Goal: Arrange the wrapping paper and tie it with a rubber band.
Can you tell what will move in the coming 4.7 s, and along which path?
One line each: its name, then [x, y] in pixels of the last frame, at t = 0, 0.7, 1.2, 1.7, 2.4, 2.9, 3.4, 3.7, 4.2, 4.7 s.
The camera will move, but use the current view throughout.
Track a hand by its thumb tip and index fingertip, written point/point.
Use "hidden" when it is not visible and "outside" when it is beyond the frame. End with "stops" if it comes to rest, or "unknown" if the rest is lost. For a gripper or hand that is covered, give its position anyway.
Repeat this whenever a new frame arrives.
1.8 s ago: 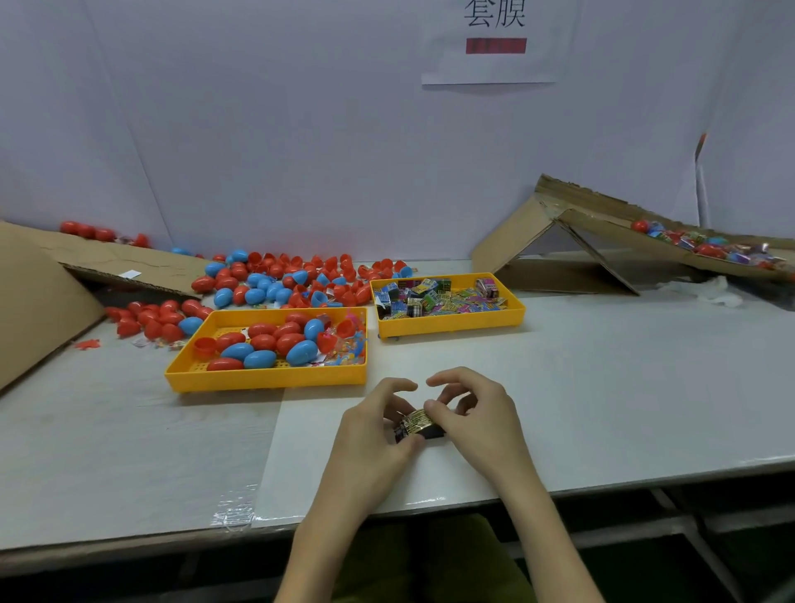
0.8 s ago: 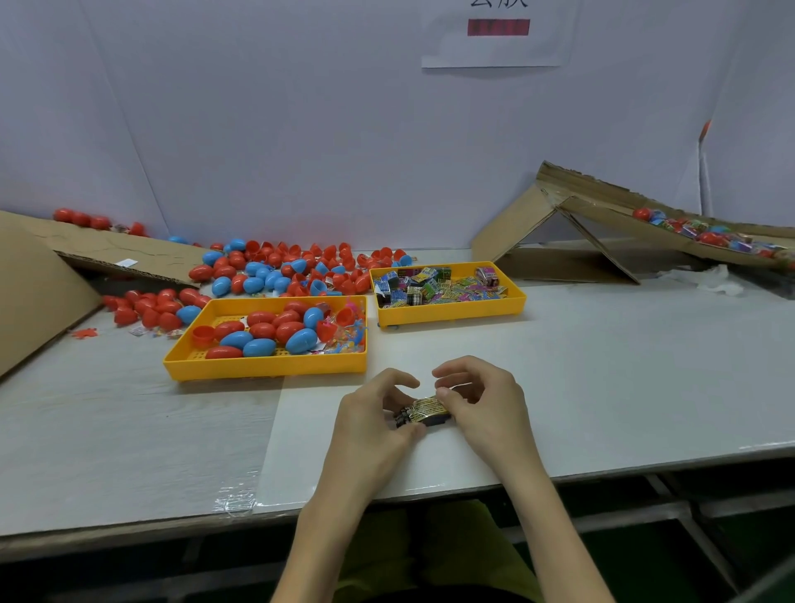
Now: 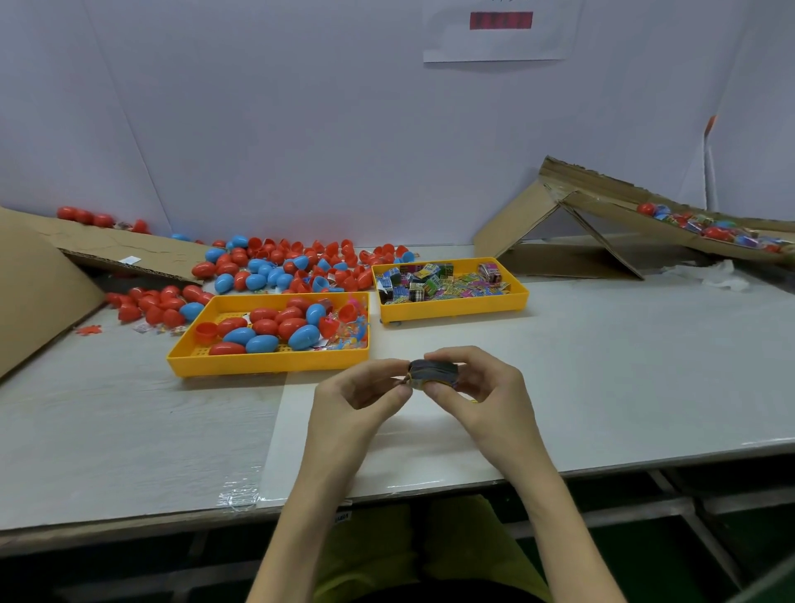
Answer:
dark stack of gold-printed wrappers: [432, 373] [431, 376] [432, 373] [434, 373] [433, 372] [473, 283] [458, 288] hidden hidden hidden
left hand: [410, 386]/[412, 360] [411, 388]/[410, 366] [405, 384]/[408, 376] [404, 383]/[409, 377] [399, 385]/[403, 386] [390, 381]/[398, 384] [393, 384]/[399, 388] [392, 384]/[398, 387] [392, 381]/[397, 386] [389, 377]/[393, 382]
right hand: [423, 384]/[425, 357] [421, 385]/[424, 361] [428, 382]/[432, 360] [428, 381]/[433, 358] [430, 381]/[432, 356] [461, 289]/[467, 275] [449, 283]/[461, 279] [449, 286]/[462, 281] [402, 277]/[415, 277] [415, 275]/[411, 270]

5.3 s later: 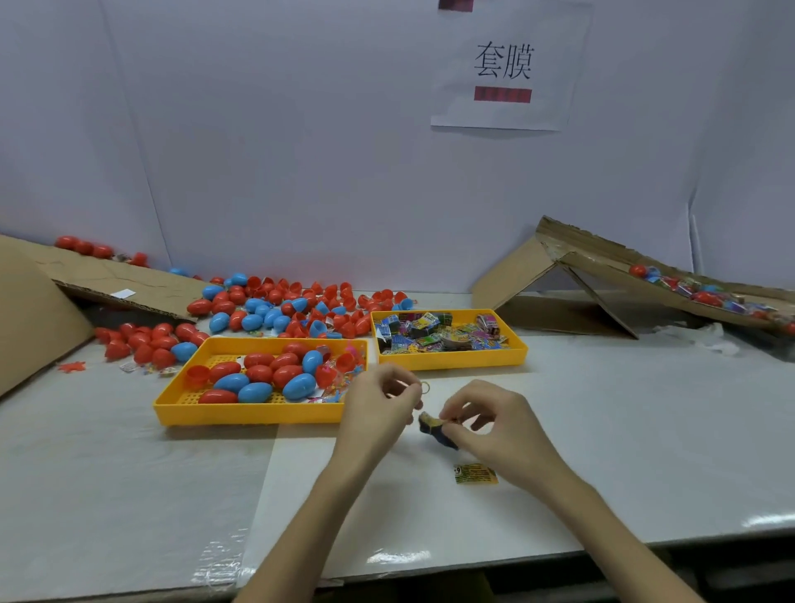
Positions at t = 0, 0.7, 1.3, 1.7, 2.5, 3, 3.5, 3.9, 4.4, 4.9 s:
stack of pink wrappers: [437, 430] [432, 438] [400, 483] [406, 485] [417, 490] [422, 508] stops
yellow printed wrapper sleeve: [432, 421] [422, 429] [396, 462] [402, 463] [457, 437] [430, 441] [422, 449] [413, 453] [400, 451] [399, 449]
left hand: [414, 385]/[420, 388] [424, 446]/[425, 385] [401, 477]/[411, 425] [405, 481]/[412, 433] [434, 468]/[427, 437] [424, 454]/[423, 444] [420, 459]/[423, 441] [410, 444]/[419, 450] [399, 440]/[403, 449] [402, 439]/[399, 456]
right hand: [441, 427]/[442, 423] [438, 439]/[434, 432] [425, 464]/[401, 455] [424, 465]/[411, 457] [462, 426]/[461, 422] [433, 432]/[434, 413] [425, 438]/[419, 425] [411, 458]/[403, 428] [403, 468]/[407, 449] [402, 466]/[402, 434]

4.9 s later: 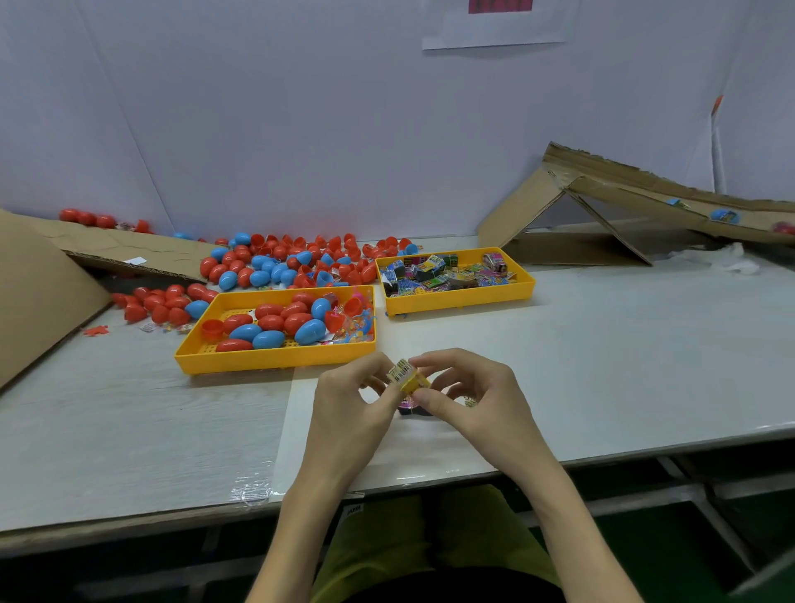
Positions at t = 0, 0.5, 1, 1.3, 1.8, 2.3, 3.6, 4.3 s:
yellow printed wrapper sleeve: [407, 377] [409, 377] [426, 381] [443, 379] [436, 368] [439, 359] [433, 364] [439, 372]
blue plastic egg: [311, 332] [311, 332] [311, 332] [311, 332] hidden hidden [401, 366] [412, 379]
left hand: [410, 368]/[408, 384] [406, 380]/[400, 398] [421, 384]/[420, 397] [437, 384]/[425, 395] [336, 328]/[340, 322] [324, 296]/[321, 275] [415, 370]/[406, 348] [430, 389]/[408, 368]
right hand: [411, 391]/[408, 362] [408, 392]/[413, 393] [435, 389]/[432, 391] [450, 382]/[447, 390] [450, 373]/[435, 356] [449, 371]/[437, 351] [453, 364]/[429, 348] [458, 360]/[444, 354]

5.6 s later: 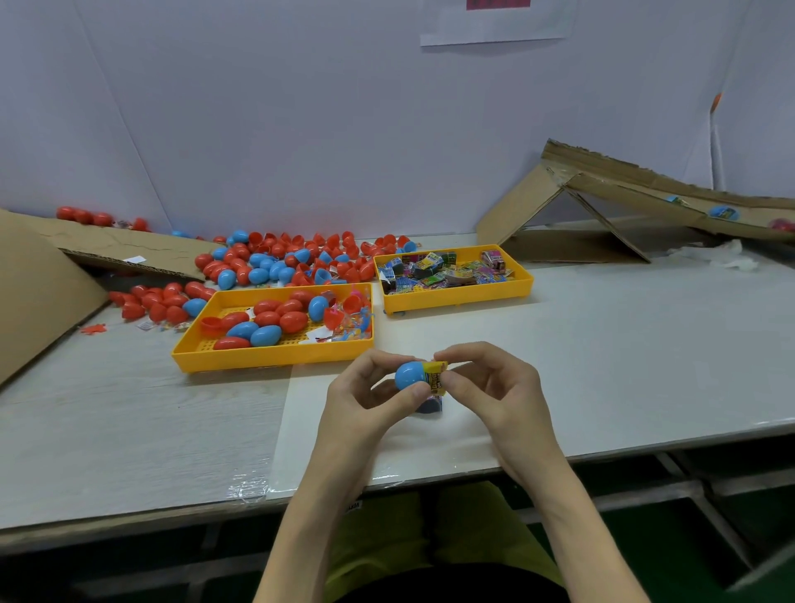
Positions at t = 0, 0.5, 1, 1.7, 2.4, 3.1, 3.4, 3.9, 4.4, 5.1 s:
yellow printed wrapper sleeve: [435, 377] [429, 371] [432, 373] [432, 374] [446, 374] [424, 354] stops
blue plastic egg: [415, 377] [411, 372] [415, 375] [417, 377] [431, 380] [421, 369] stops
left hand: [430, 383]/[415, 366] [428, 381]/[410, 357] [430, 392]/[414, 362] [437, 397]/[414, 369] [435, 386]/[433, 351] [419, 378]/[412, 356] [421, 380]/[414, 355] [421, 383]/[416, 362] [420, 379]/[413, 362] [416, 364]/[420, 349]
right hand: [441, 372]/[436, 354] [437, 370]/[448, 356] [442, 378]/[450, 361] [445, 372]/[448, 364] [454, 374]/[454, 363] [424, 384]/[438, 361] [422, 389]/[434, 354] [428, 388]/[432, 357] [427, 385]/[434, 345] [432, 386]/[432, 349]

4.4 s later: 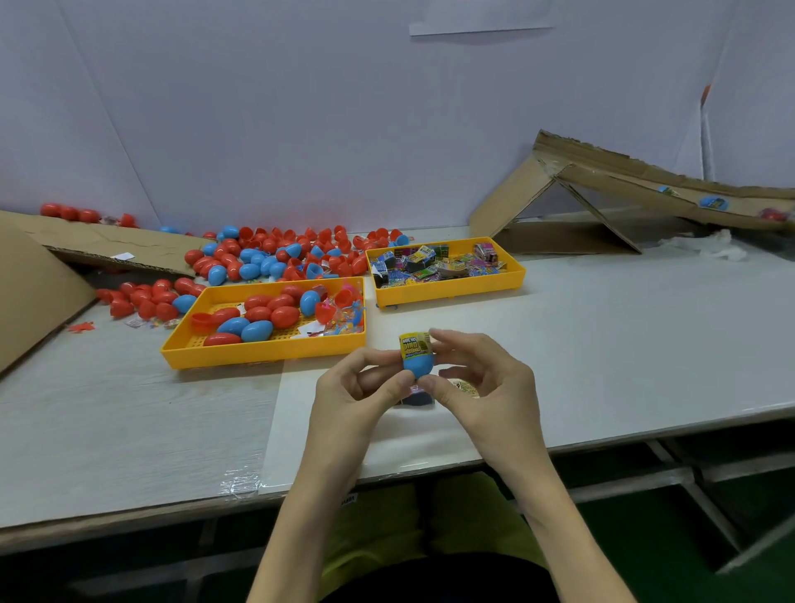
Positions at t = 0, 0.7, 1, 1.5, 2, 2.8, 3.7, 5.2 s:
yellow printed wrapper sleeve: [415, 344] [412, 346] [411, 346] [414, 351] [413, 350] [405, 351] [406, 362] [409, 370]
left hand: [411, 371]/[404, 354] [407, 356]/[411, 341] [401, 352]/[412, 338] [403, 365]/[409, 348] [402, 370]/[410, 347] [399, 358]/[425, 347] [398, 362]/[423, 347] [395, 363]/[408, 343]
right hand: [419, 378]/[424, 337] [423, 378]/[424, 341] [417, 378]/[417, 338] [422, 383]/[423, 344] [419, 380]/[425, 339] [415, 386]/[416, 340] [410, 390]/[412, 347] [409, 389]/[418, 347]

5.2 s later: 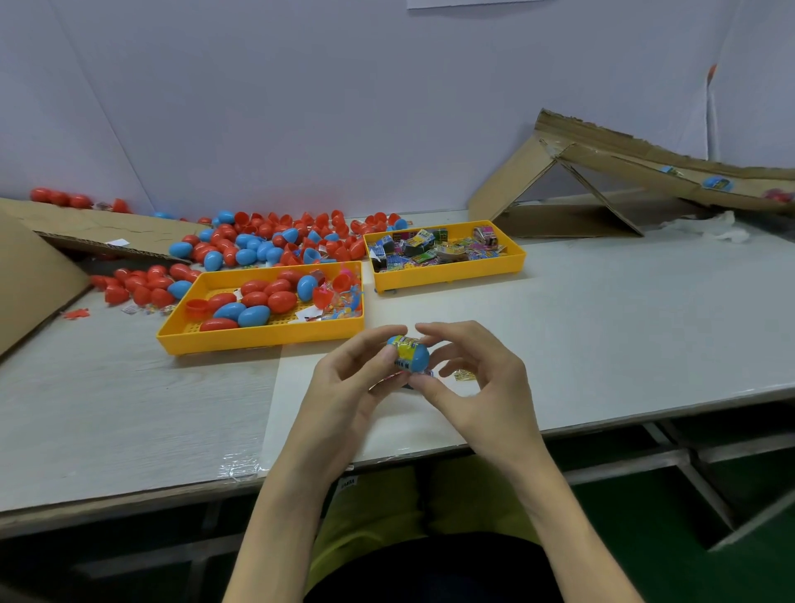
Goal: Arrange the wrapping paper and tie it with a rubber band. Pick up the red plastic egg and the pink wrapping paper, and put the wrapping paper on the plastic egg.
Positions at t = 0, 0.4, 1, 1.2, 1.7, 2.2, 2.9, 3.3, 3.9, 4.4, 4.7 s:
yellow printed wrapper sleeve: [407, 353] [405, 359] [411, 357] [411, 358] [408, 357] [407, 356] [477, 321] [486, 258] hidden hidden hidden
blue plastic egg: [410, 354] [407, 365] [414, 362] [413, 361] [410, 361] [409, 359] [473, 316] [486, 260] hidden hidden hidden
left hand: [393, 346]/[406, 326] [390, 341]/[414, 334] [434, 375]/[422, 333] [432, 374]/[420, 337] [431, 373]/[414, 336] [431, 371]/[412, 336] [412, 359]/[406, 326] [416, 384]/[428, 361] [416, 384]/[427, 364] [423, 396]/[417, 336] [422, 392]/[408, 333]
right hand: [408, 372]/[417, 330] [417, 358]/[420, 348] [428, 358]/[431, 354] [428, 360]/[429, 357] [426, 359]/[430, 359] [426, 359]/[428, 357] [460, 332]/[482, 305] [487, 268]/[474, 270] [473, 256]/[460, 256] [441, 298]/[429, 303] [439, 304]/[427, 308]

